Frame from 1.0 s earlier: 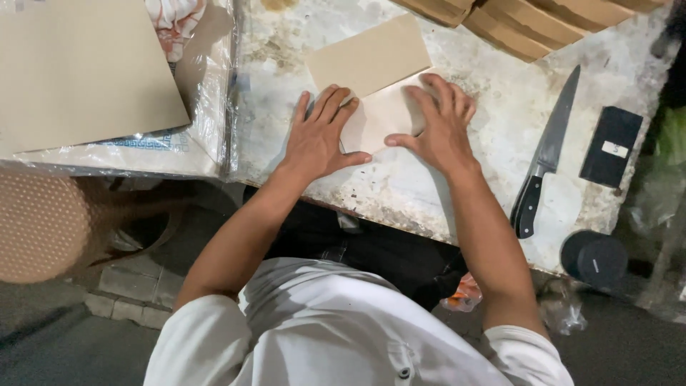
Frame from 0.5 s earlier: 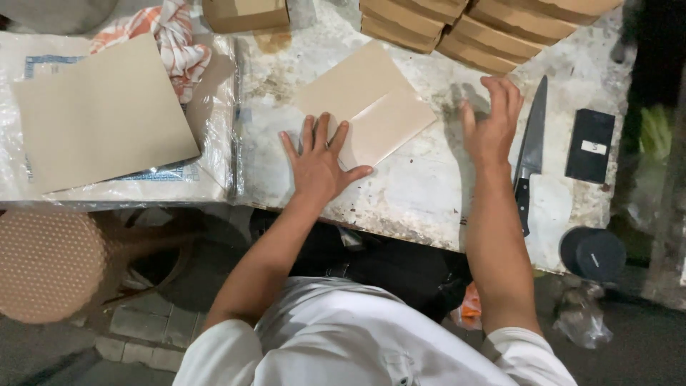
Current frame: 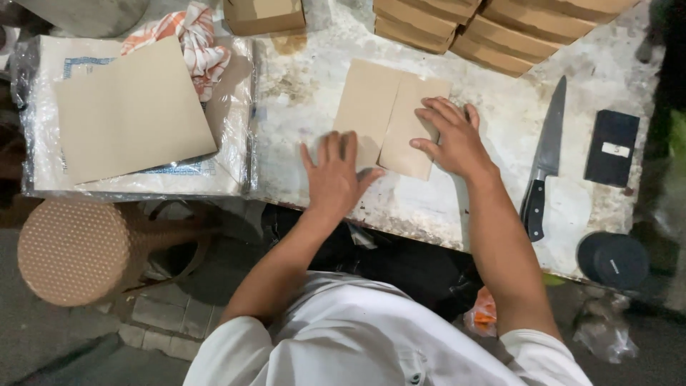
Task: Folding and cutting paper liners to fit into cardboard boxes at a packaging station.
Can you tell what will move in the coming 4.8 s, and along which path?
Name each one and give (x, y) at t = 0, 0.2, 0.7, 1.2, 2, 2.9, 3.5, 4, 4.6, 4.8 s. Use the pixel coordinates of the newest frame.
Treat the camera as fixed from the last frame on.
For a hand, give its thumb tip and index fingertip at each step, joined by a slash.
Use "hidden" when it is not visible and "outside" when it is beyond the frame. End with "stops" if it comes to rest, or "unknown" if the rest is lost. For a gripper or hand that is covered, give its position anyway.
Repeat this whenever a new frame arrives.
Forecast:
tan paper liner sheet: (390, 116) (392, 115) (386, 114) (404, 112) (409, 129) stops
left hand: (380, 172)/(351, 133) (362, 165)/(333, 133) (351, 144)/(324, 110) (391, 161)/(395, 154) (412, 184)/(410, 158) (416, 183)/(422, 160) (406, 167)/(409, 136) (397, 153)/(399, 84) (384, 171)/(394, 110) (381, 175)/(393, 139)
right hand: (412, 143)/(417, 114) (412, 140)/(414, 119) (398, 171)/(404, 121) (397, 176)/(401, 126) (429, 125)/(446, 90) (427, 145)/(435, 100) (427, 150)/(425, 113) stops

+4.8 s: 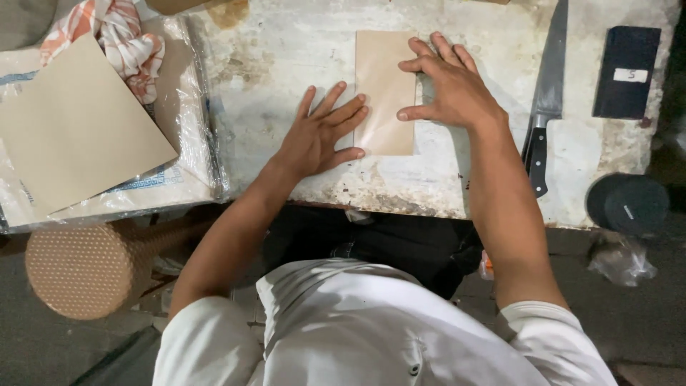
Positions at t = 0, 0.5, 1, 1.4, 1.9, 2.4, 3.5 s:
tan paper liner sheet: (385, 93) (385, 96) (384, 101) (380, 106) (381, 104) (377, 110) (382, 113)
left hand: (362, 153)/(368, 110) (359, 193)/(360, 167) (375, 200)/(379, 154) (371, 124)/(370, 71) (378, 123)/(359, 46) (340, 104)/(318, 81) (339, 109)/(324, 86)
right hand: (404, 119)/(402, 66) (404, 120)/(401, 67) (404, 132)/(399, 61) (402, 141)/(393, 64) (408, 168)/(385, 74) (429, 64)/(444, 31) (425, 162)/(416, 168)

